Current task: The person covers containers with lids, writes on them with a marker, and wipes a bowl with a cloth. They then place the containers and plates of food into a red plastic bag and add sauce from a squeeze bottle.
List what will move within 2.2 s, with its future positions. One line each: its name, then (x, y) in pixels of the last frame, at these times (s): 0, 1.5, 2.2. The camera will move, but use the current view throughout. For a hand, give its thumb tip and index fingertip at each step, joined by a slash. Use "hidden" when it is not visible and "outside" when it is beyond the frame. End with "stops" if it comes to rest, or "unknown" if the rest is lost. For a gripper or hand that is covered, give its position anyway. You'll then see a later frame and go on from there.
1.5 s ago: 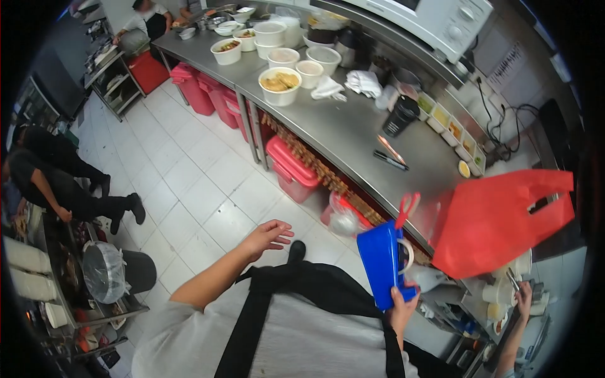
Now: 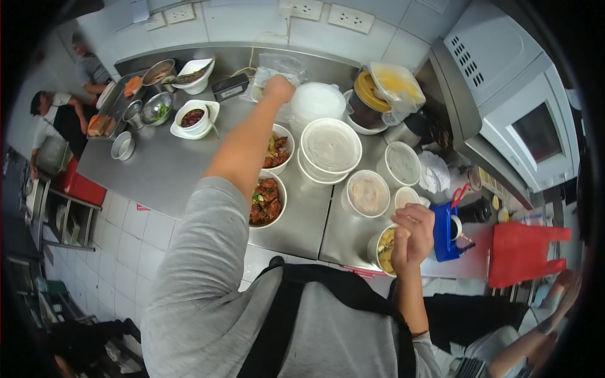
left hand: (294, 87)/(283, 91) (296, 91)/(286, 90) (297, 77)/(289, 67)
right hand: (397, 224)/(397, 219) (412, 202)/(409, 208) (477, 239)/(487, 238)

